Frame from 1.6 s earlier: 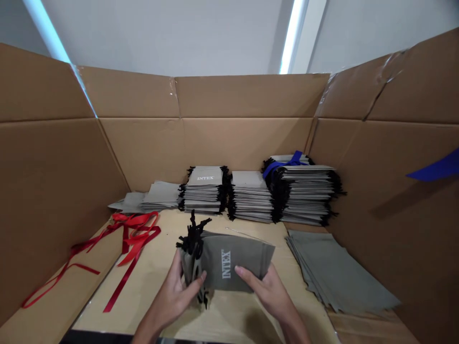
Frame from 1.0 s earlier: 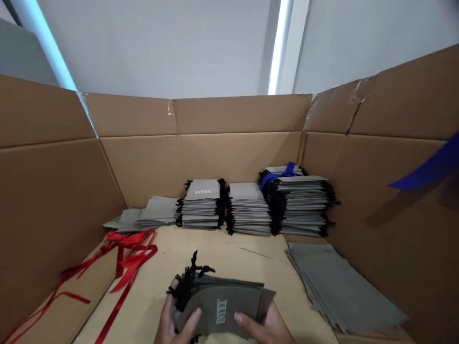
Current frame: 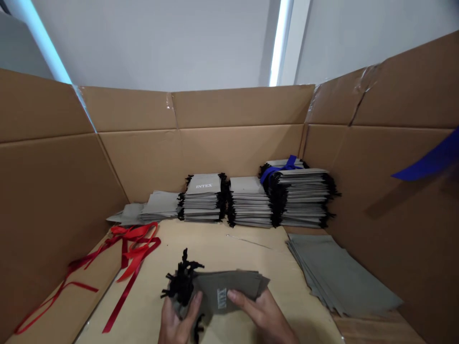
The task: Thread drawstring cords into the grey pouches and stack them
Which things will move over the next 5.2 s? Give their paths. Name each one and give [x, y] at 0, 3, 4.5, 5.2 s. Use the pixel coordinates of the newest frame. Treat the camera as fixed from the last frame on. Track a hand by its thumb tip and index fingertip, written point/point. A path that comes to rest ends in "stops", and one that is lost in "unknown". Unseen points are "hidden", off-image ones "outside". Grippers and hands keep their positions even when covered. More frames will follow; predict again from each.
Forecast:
bunch of grey INTEX pouches with black cords: [221, 296] [181, 266] stops
pile of flat grey pouches without cords: [337, 275] [337, 275] [347, 265] [352, 270]
right hand: [232, 290]/[227, 280] [283, 261]/[276, 261] [312, 250]/[308, 243] [328, 250]/[318, 244]

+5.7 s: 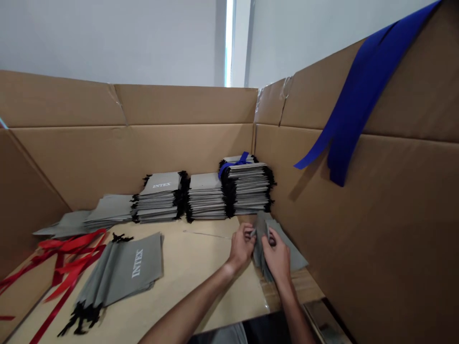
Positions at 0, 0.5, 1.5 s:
pile of flat grey pouches without cords: [276, 247] [272, 251] outside
left hand: [254, 238]/[252, 225] [253, 226]/[256, 235] outside
right hand: [263, 234]/[261, 227] [253, 238]/[255, 230] [159, 278]/[157, 270]

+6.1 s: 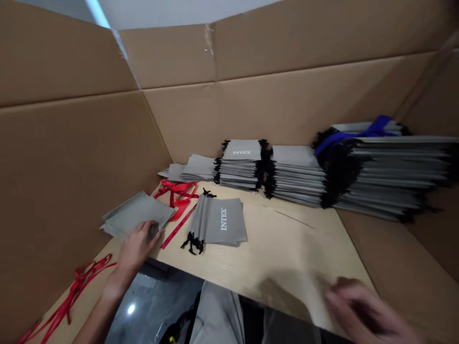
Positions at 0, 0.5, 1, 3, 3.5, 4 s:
pile of flat grey pouches without cords: [138, 216] [128, 218] [115, 226] [115, 226] hidden hidden
left hand: [160, 229]/[157, 225] [151, 227]/[152, 225] [192, 211]/[189, 213] [274, 208]/[282, 197] [239, 155]/[243, 149] [242, 152]/[244, 155]

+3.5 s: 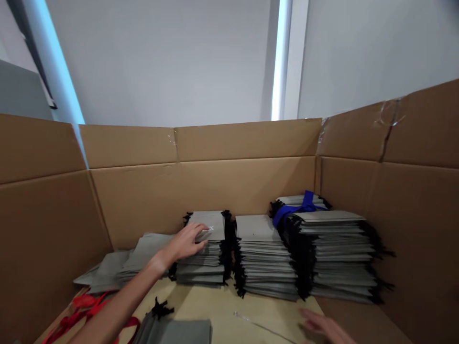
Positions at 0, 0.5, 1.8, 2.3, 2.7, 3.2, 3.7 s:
bunch of grey INTEX pouches with black cords: [207, 226] [207, 226] [206, 221] [207, 221] [203, 221] [175, 195] [152, 239]
left hand: [204, 241]/[208, 231] [208, 235]/[211, 237] [208, 233]/[209, 227] [209, 231]/[207, 225] [202, 223]/[201, 221] [168, 196]/[163, 189] [130, 228]/[111, 247]

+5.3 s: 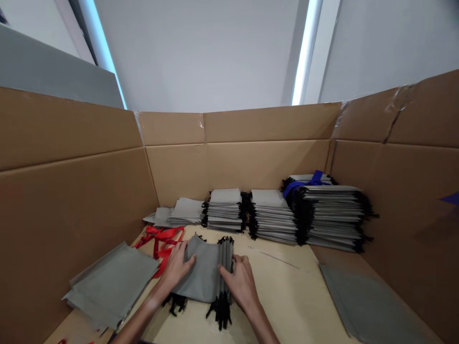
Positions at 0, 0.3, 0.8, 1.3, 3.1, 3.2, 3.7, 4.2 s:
left hand: [193, 254]/[192, 246] [194, 253]/[193, 247] [174, 249]/[176, 247] [132, 283]/[137, 281] [189, 250]/[193, 245] [189, 250]/[195, 248] [177, 251]/[181, 241] [191, 297]/[196, 257]

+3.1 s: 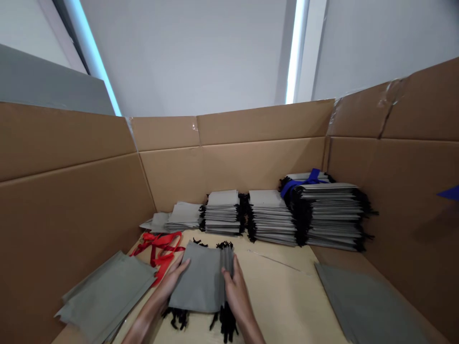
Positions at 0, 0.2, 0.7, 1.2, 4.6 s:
bunch of grey INTEX pouches with black cords: [203, 279] [202, 281] [204, 285] [205, 282] [193, 269]
left hand: [186, 257]/[190, 252] [186, 258]/[192, 255] [173, 260]/[177, 249] [188, 308]/[192, 265] [224, 208]/[229, 202]
right hand: [225, 266]/[233, 255] [223, 269]/[233, 256] [235, 277]/[239, 266] [228, 282]/[233, 267] unknown

